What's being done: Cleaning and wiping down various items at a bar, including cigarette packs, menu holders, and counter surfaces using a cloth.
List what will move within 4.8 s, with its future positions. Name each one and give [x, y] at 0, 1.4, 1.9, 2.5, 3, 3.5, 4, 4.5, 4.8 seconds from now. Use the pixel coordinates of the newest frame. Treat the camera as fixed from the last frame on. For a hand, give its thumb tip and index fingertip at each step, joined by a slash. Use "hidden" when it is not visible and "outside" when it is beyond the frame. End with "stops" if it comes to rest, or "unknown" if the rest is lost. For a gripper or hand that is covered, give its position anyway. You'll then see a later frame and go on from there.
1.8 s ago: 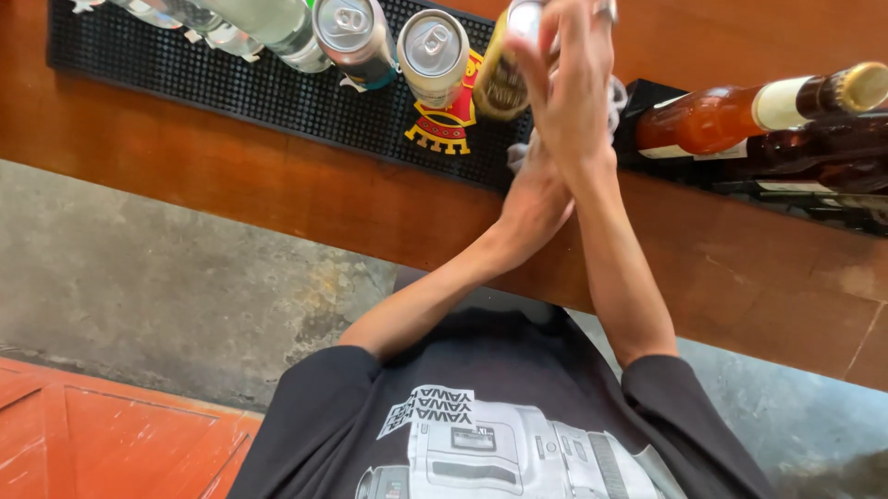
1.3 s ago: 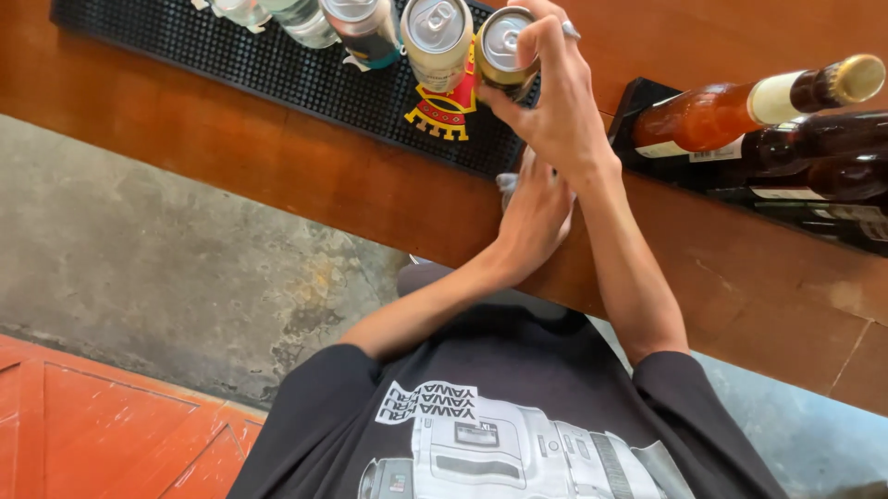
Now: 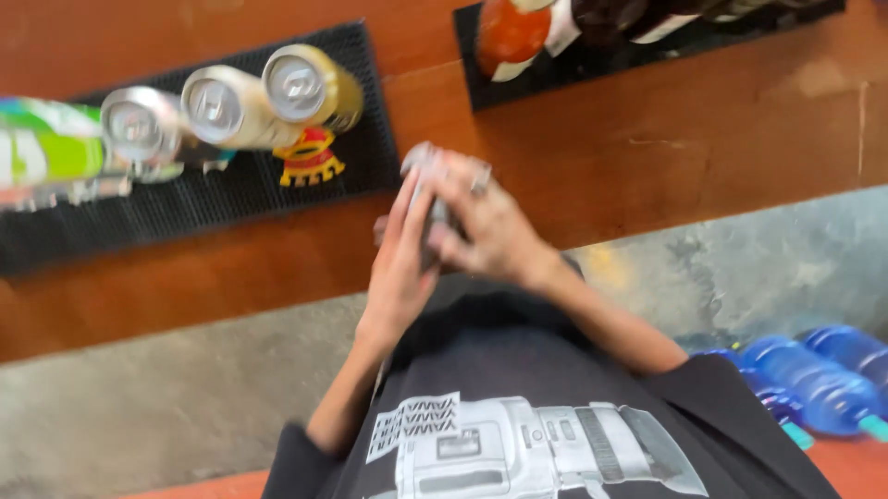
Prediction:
grey-brown cleaning cloth: [433, 205] outside [671, 141] [538, 180] [831, 98] outside outside outside outside
left hand: [435, 251]/[428, 182] outside [651, 207]/[657, 146] [564, 226]/[511, 181] [817, 175]/[848, 74] outside outside outside outside
right hand: [441, 217]/[433, 167] outside [679, 201]/[701, 137] [551, 225]/[532, 188] [826, 152]/[846, 96] outside outside outside outside

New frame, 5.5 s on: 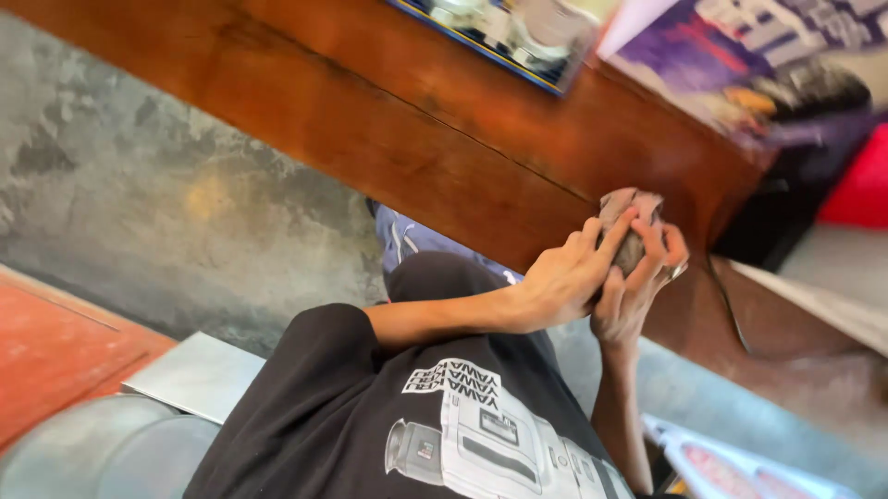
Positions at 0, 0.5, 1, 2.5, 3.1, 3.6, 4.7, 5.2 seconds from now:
grey-brown cleaning cloth: [630, 230] [343, 71] outside [638, 243] [635, 191] [645, 213] [679, 299] [814, 401]
left hand: [604, 293]/[629, 211] [367, 158]/[332, 56] outside [578, 290]/[639, 222] [593, 204]/[651, 168] [601, 223]/[666, 196] [633, 308]/[703, 289] [764, 418]/[838, 398]
right hand: [613, 268]/[641, 222] [337, 122]/[333, 59] outside [606, 268]/[653, 240] [598, 207]/[659, 180] [627, 252]/[678, 208] [653, 335]/[706, 304] [788, 433]/[837, 408]

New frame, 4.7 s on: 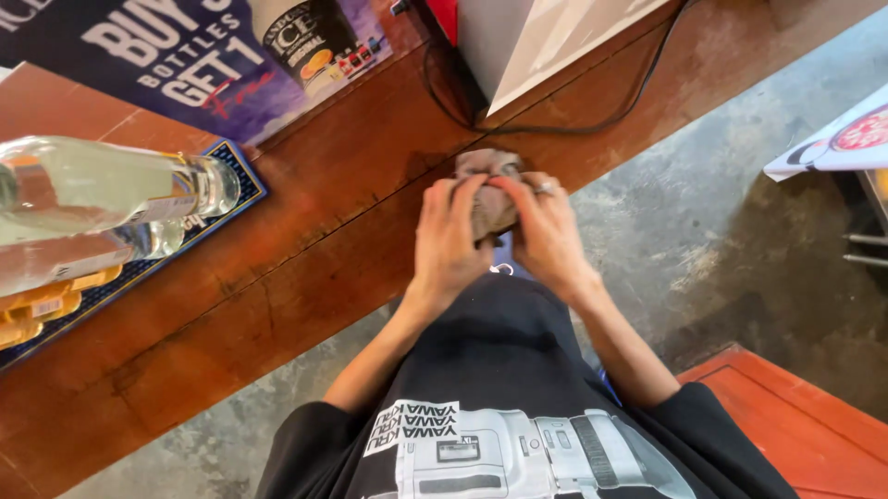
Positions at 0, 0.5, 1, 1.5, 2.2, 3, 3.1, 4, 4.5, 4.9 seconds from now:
grey-brown cleaning cloth: [488, 191] [685, 104] [814, 27] [629, 171] [479, 276] [519, 199] [533, 192] [719, 84] [816, 44] [828, 47]
left hand: [480, 230]/[480, 175] [679, 158]/[686, 87] [799, 71]/[811, 2] [632, 214]/[620, 162] [487, 306]/[462, 266] [525, 233]/[503, 191] [540, 227]/[516, 187] [748, 109]/[718, 81] [839, 61]/[814, 45] [810, 68]/[781, 45]
right hand: [520, 223]/[499, 177] [714, 140]/[701, 90] [831, 55]/[830, 5] [656, 179]/[636, 152] [515, 279]/[475, 258] [549, 221]/[515, 175] [560, 214]/[525, 172] [745, 86]/[686, 69] [827, 48]/[796, 29] outside

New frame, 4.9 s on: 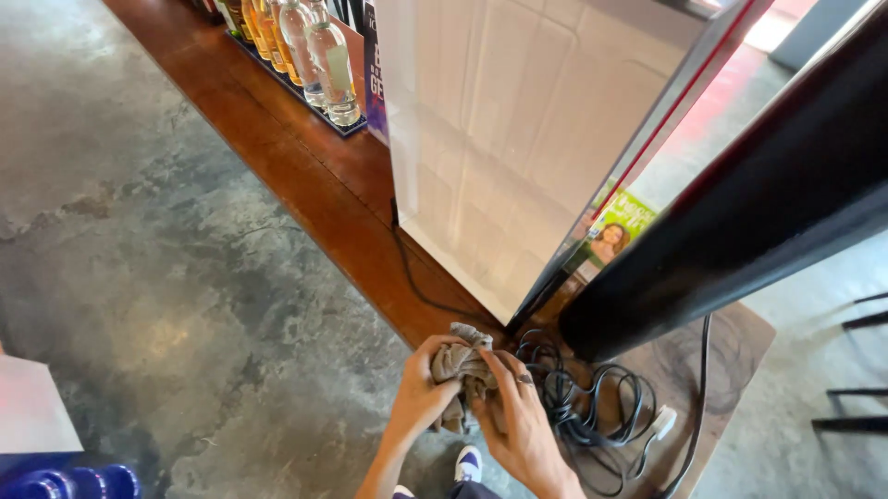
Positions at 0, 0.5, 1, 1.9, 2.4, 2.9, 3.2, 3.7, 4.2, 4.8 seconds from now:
grey-brown cleaning cloth: [461, 369] [474, 314] [489, 231] [507, 236] [591, 78] [499, 293] [510, 249] [487, 301] [478, 300] [474, 275]
left hand: [455, 383]/[461, 350] [475, 333]/[463, 290] [520, 258]/[484, 234] [524, 262]/[511, 226] [611, 145]/[613, 48] [515, 317]/[498, 287] [522, 279]/[515, 236] [504, 321]/[488, 295] [499, 328]/[478, 289] [489, 281]/[475, 251]
right hand: [484, 406]/[490, 351] [487, 337]/[492, 295] [541, 258]/[534, 226] [550, 262]/[532, 237] [637, 158]/[649, 86] [534, 314]/[514, 289] [555, 275]/[535, 239] [517, 324]/[498, 296] [507, 334]/[489, 296] [507, 300]/[480, 258]

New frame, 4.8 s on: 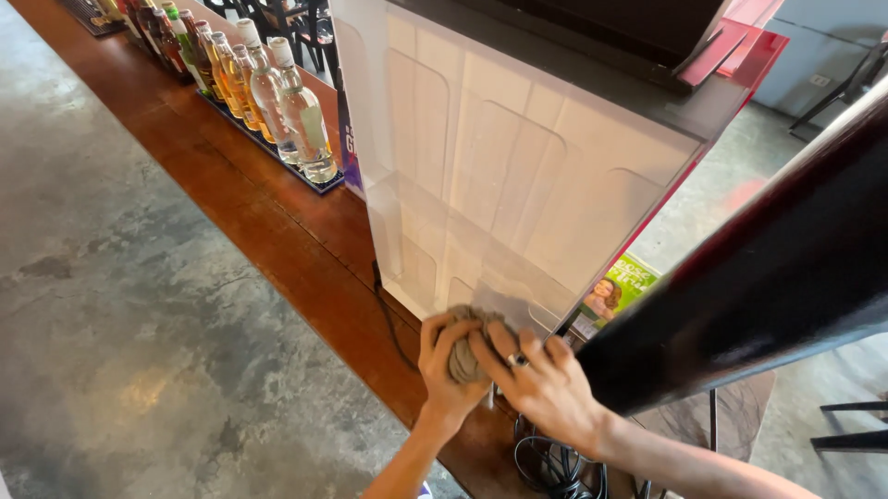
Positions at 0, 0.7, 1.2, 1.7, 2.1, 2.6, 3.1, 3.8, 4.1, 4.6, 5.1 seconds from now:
grey-brown cleaning cloth: [475, 349] [542, 204] [565, 174] [516, 281] [557, 200] [499, 300] [501, 252] [524, 190] [443, 292] [433, 209] [407, 301]
left hand: [490, 352]/[474, 323] [546, 225]/[519, 164] [573, 192]/[526, 119] [531, 279]/[503, 239] [555, 220]/[514, 158] [520, 300]/[478, 270] [522, 271]/[484, 220] unknown
right hand: [511, 374]/[480, 333] [596, 226]/[742, 108] [708, 243]/[855, 28] [634, 131]/[715, 58] [653, 204]/[788, 144] [619, 214]/[731, 181] [558, 290]/[556, 222] [567, 264]/[592, 192] [474, 349]/[489, 290] [468, 289]/[494, 223] [435, 354]/[427, 294]

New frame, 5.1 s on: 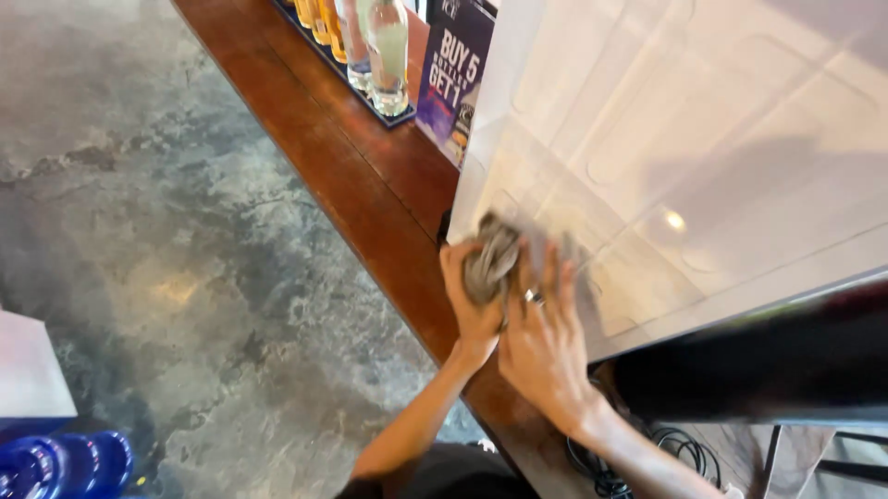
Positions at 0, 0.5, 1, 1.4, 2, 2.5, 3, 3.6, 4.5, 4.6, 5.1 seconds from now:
grey-brown cleaning cloth: [491, 261] [446, 220] [472, 264] [467, 295] [485, 332] [512, 390] [473, 439] [279, 492] [250, 406] [250, 410] [25, 287]
left hand: [509, 275]/[483, 246] [466, 223]/[433, 204] [472, 279]/[465, 250] [465, 300]/[456, 272] [489, 339]/[474, 309] [519, 396]/[491, 367] [465, 426]/[457, 411] [275, 491]/[260, 481] [254, 392]/[246, 405] [260, 403]/[249, 415] [50, 317]/[26, 302]
right hand: [511, 321]/[516, 258] [478, 326]/[488, 269] [469, 368]/[490, 309] [467, 380]/[482, 342] [477, 434]/[490, 386] outside/[511, 481] outside/[483, 486] [399, 407]/[394, 373] [296, 253]/[299, 239] [289, 248]/[293, 235] [33, 283]/outside

